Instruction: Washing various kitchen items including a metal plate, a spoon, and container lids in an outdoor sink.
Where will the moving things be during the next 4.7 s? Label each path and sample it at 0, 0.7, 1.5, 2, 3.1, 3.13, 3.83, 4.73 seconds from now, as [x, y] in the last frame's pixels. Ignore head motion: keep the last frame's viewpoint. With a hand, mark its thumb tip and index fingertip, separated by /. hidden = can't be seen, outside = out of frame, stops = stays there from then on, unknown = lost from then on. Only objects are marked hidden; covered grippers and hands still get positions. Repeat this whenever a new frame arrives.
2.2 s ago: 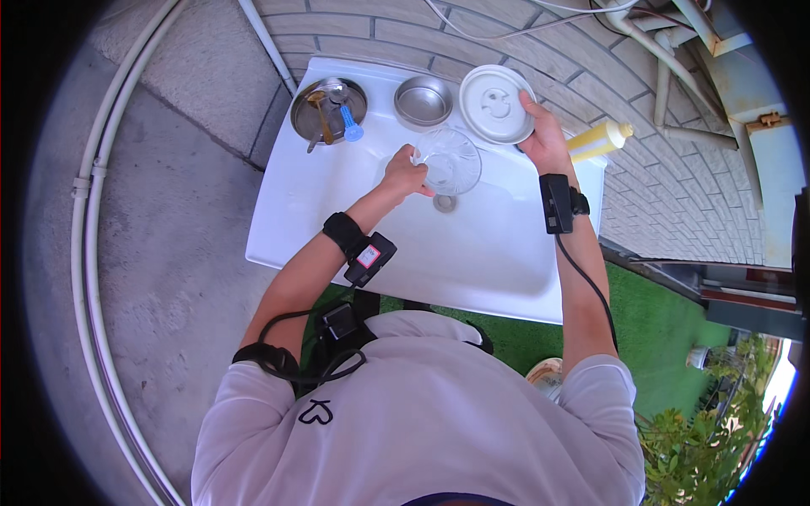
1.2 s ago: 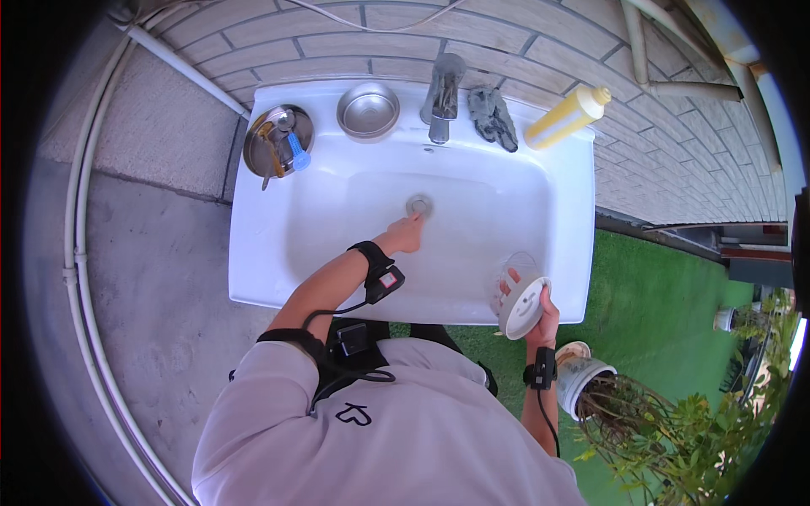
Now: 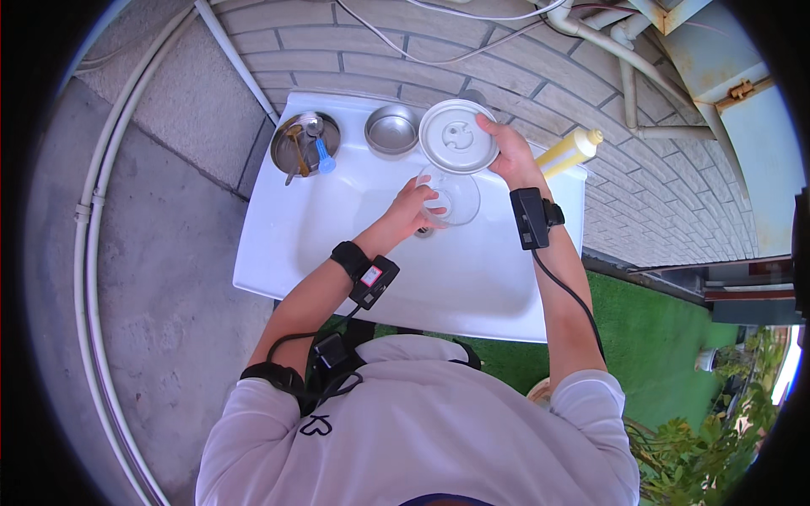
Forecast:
clear plastic container: [448, 196] [464, 190] [455, 187] [445, 198] [408, 215] [407, 215] [423, 219] [407, 215]
round white lid: [458, 135] [456, 129] [491, 131] [496, 198] [437, 186] [436, 187] [427, 187] [440, 177]
left hand: [433, 192]/[429, 180] [446, 186]/[445, 178] [442, 196]/[439, 172] [422, 197]/[425, 173] [389, 207]/[408, 198] [393, 208]/[410, 199] [417, 192]/[425, 189] [394, 208]/[408, 200]
right hand: [480, 114]/[467, 117] [478, 110]/[468, 110] [517, 125]/[501, 120] [511, 197]/[508, 190] [455, 183]/[449, 177] [454, 183]/[448, 177] [449, 191]/[440, 185] [456, 176]/[451, 169]

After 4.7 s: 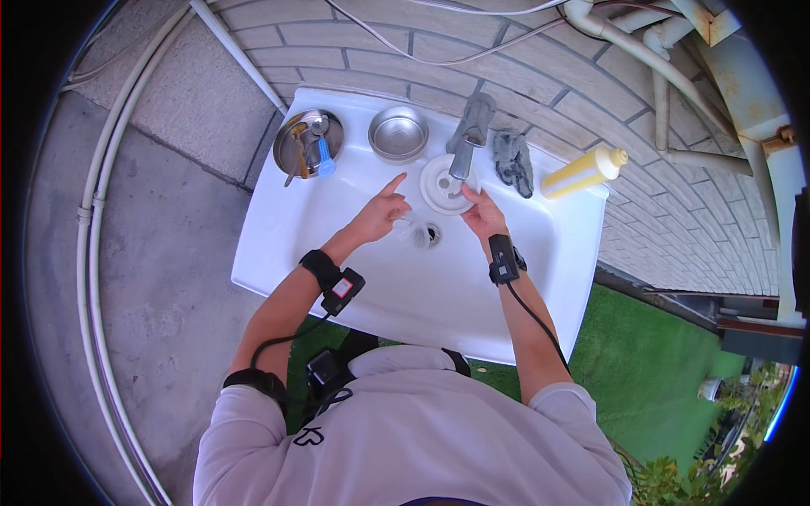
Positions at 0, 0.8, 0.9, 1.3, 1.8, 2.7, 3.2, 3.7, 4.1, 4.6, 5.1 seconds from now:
clear plastic container: [410, 223] [419, 228] [410, 222] [352, 234] [367, 224] [355, 232] [375, 227] [418, 252] [413, 289] [390, 284] [321, 314]
round white lid: [449, 185] [422, 223] [414, 218] [356, 236] [366, 228] [353, 241] [371, 236] [413, 237] [429, 266] [406, 250] [335, 279]
small steel bowl: [399, 133] [399, 133] [399, 133] [399, 133] [439, 182] [426, 181] [440, 213] [456, 210] [444, 223] [397, 221] [320, 242]
left hand: [398, 215]/[412, 208] [406, 204]/[420, 206] [396, 209]/[409, 210] [344, 224]/[346, 223] [348, 224]/[353, 221] [339, 240]/[342, 233] [361, 230]/[364, 225] [396, 239]/[406, 210] [410, 266]/[437, 259] [377, 262]/[389, 253] [322, 289]/[328, 278]
right hand: [466, 186]/[463, 176] [450, 208]/[434, 203] [437, 202]/[423, 199] [408, 143]/[408, 154] [446, 202]/[444, 198] [432, 200]/[457, 176] [462, 221]/[454, 221] [461, 225]/[489, 212] [466, 217]/[459, 228] [465, 174]/[461, 177] [299, 154]/[347, 122]

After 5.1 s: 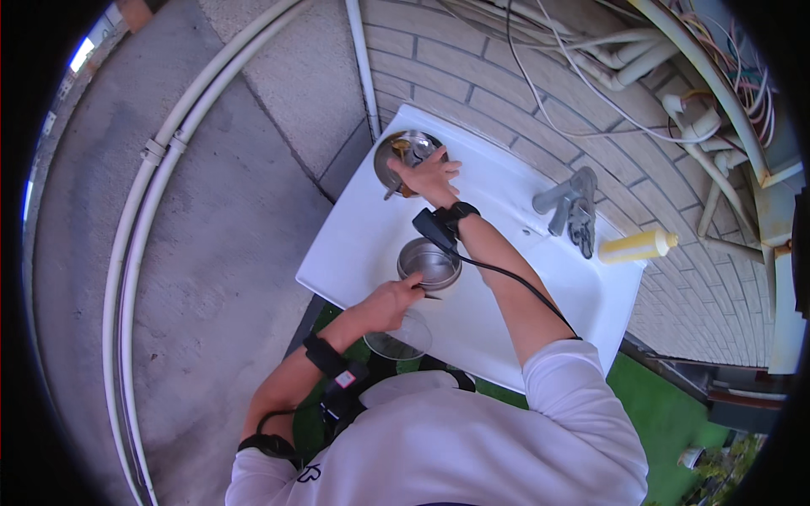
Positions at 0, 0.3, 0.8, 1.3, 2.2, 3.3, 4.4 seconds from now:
clear plastic container: [397, 333] [386, 326] [383, 329] [419, 319] [418, 322] [430, 308] [433, 307]
round white lid: [419, 301] [404, 293] [405, 301] [435, 287] [427, 282] [432, 273] [435, 269]
small steel bowl: [429, 264] [411, 255] [420, 264] [444, 252] [424, 245] [429, 233] [432, 231]
round metal plate: [410, 163] [407, 162] [460, 212] [525, 257] [504, 240] [511, 257] [544, 233]
bunch of spoons: [411, 158] [432, 162] [496, 227] [553, 284] [516, 243] [541, 276] [570, 211]
left hand: [402, 308]/[413, 299] [390, 301]/[397, 293] [389, 304]/[402, 299] [415, 293]/[430, 286] [408, 294]/[418, 280] [414, 283]/[424, 269] [418, 280]/[428, 265]
right hand: [398, 169]/[449, 152] [424, 176]/[446, 170] [483, 240]/[480, 247] [531, 285]/[527, 280] [533, 258]/[540, 240] [520, 279]/[520, 270] [590, 235]/[593, 199]

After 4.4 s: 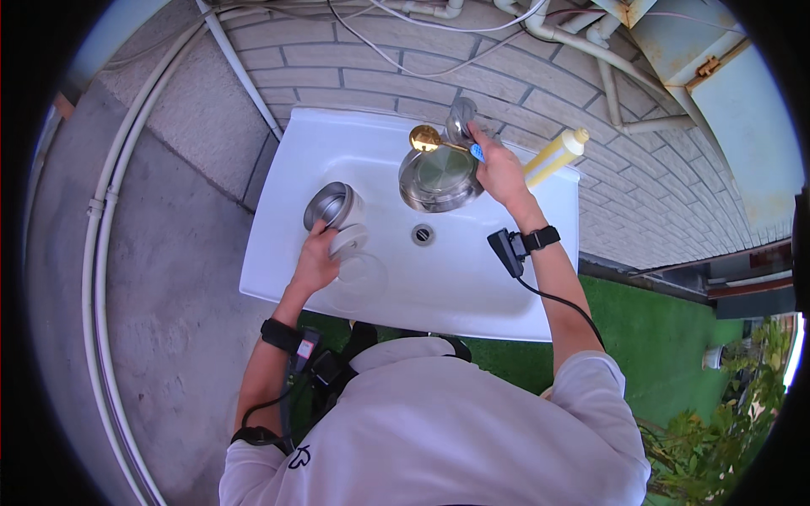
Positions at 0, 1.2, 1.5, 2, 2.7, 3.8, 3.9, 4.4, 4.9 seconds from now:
clear plastic container: [358, 277] [324, 230] [346, 230] [417, 244] [459, 260] [401, 305] [394, 311] [367, 292] [369, 288]
round white lid: [348, 242] [364, 234] [378, 240] [422, 252] [463, 262] [402, 289] [394, 294] [368, 277] [373, 273]
small steel bowl: [332, 207] [390, 240] [397, 250] [431, 259] [466, 262] [389, 263] [379, 263] [354, 246] [358, 246]
round metal plate: [440, 175] [457, 261] [474, 286] [535, 319] [552, 308] stops
bunch of spoons: [451, 143] [469, 290] [491, 315] [565, 332] [592, 309] [559, 310] stops
gray cloth: [491, 157] [491, 157] [491, 157] [491, 157] [491, 157] [491, 157] [489, 150] [468, 196] [479, 221]
left hand: [336, 256]/[340, 240] [356, 267]/[355, 247] [364, 271]/[366, 253] [412, 258]/[411, 245] [454, 270]/[449, 253] [393, 300]/[387, 278] [384, 304]/[378, 282] [357, 286]/[353, 265] [362, 284]/[356, 264]
right hand: [485, 160]/[473, 124] [446, 300]/[437, 302] [464, 323]/[461, 328] [548, 339]/[544, 336] [576, 323]/[584, 314] [500, 206]/[502, 192] [486, 180]/[493, 159] [477, 190]/[473, 192] [482, 209]/[482, 207]

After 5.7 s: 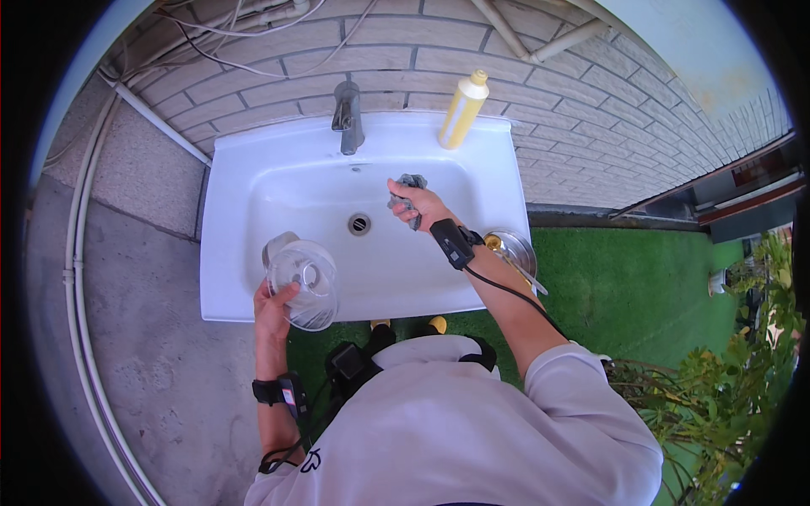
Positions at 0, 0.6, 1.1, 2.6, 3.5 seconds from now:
clear plastic container: [305, 287] [304, 287] [311, 270] [556, 297] [660, 236]
round white lid: [305, 272] [303, 274] [313, 259] [562, 282] [662, 229]
small steel bowl: [283, 252] [280, 255] [296, 239] [565, 255] [665, 214]
round metal plate: [508, 259] [508, 259] [508, 259] [570, 292] [637, 281]
bunch of spoons: [511, 259] [511, 259] [511, 259] [572, 297] [638, 280]
gray cloth: [408, 197] [395, 176] [420, 229] [601, 317] [635, 298]
left hand: [295, 286]/[288, 269] [295, 288]/[288, 269] [303, 272]/[299, 253] [561, 290]/[551, 267] [661, 227]/[661, 221]
right hand: [392, 184]/[396, 188] [383, 168]/[387, 177] [415, 235]/[413, 229] [602, 306]/[597, 304] [641, 296]/[638, 296]

